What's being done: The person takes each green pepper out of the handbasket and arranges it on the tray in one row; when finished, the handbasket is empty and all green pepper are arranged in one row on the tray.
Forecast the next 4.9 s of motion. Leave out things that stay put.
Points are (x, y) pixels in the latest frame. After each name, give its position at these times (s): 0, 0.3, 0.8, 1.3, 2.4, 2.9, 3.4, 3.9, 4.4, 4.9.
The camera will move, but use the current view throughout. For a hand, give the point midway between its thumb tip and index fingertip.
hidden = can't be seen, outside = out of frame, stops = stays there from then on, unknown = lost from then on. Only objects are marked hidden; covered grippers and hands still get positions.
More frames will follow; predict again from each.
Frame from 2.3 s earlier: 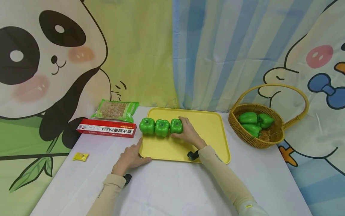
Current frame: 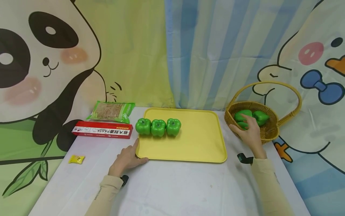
green bell pepper: (243, 125) (243, 125) (243, 125) (243, 125) (247, 127) (247, 127) (248, 127) (251, 126) (249, 121) (243, 118)
right hand: (236, 120) (244, 121) (253, 119) (253, 119) (251, 120) (253, 122) (254, 121) (258, 120) (256, 118) (248, 114)

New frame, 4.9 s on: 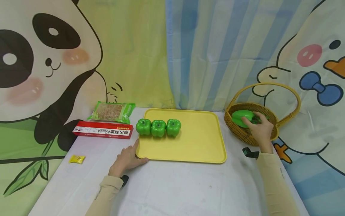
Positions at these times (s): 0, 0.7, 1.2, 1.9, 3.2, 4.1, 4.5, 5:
green bell pepper: (242, 118) (221, 124) (211, 129) (203, 128) (188, 127) stops
right hand: (247, 115) (221, 120) (206, 126) (198, 127) (183, 127) (183, 126) (186, 125) (207, 118)

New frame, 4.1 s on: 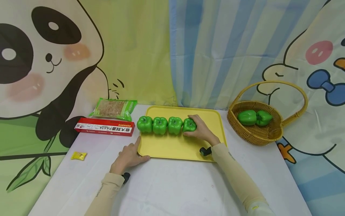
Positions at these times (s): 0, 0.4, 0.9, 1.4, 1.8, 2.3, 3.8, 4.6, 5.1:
right hand: (185, 125) (188, 124) (210, 116) (233, 111) (247, 107) (253, 103) (248, 115) (247, 116) (248, 113)

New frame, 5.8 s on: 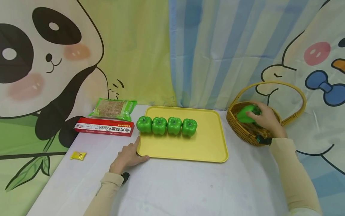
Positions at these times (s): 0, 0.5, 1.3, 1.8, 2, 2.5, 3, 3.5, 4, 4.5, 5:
green bell pepper: (247, 113) (239, 117) (214, 125) (207, 128) stops
right hand: (248, 107) (236, 112) (209, 122) (201, 126) (201, 127) (199, 126) (198, 126) (199, 125) (210, 120) (239, 110) (256, 106)

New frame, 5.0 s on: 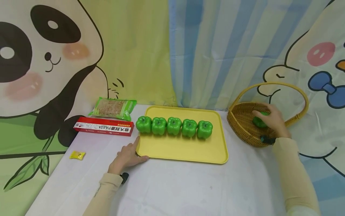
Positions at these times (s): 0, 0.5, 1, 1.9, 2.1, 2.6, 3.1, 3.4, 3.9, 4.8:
green bell pepper: (261, 120) (261, 120) (261, 120) (259, 120) (258, 121) (257, 121) (257, 114) (254, 112) (242, 121) (222, 133)
right hand: (257, 107) (261, 108) (260, 113) (258, 119) (259, 118) (257, 118) (259, 112) (259, 111) (246, 122) (225, 132)

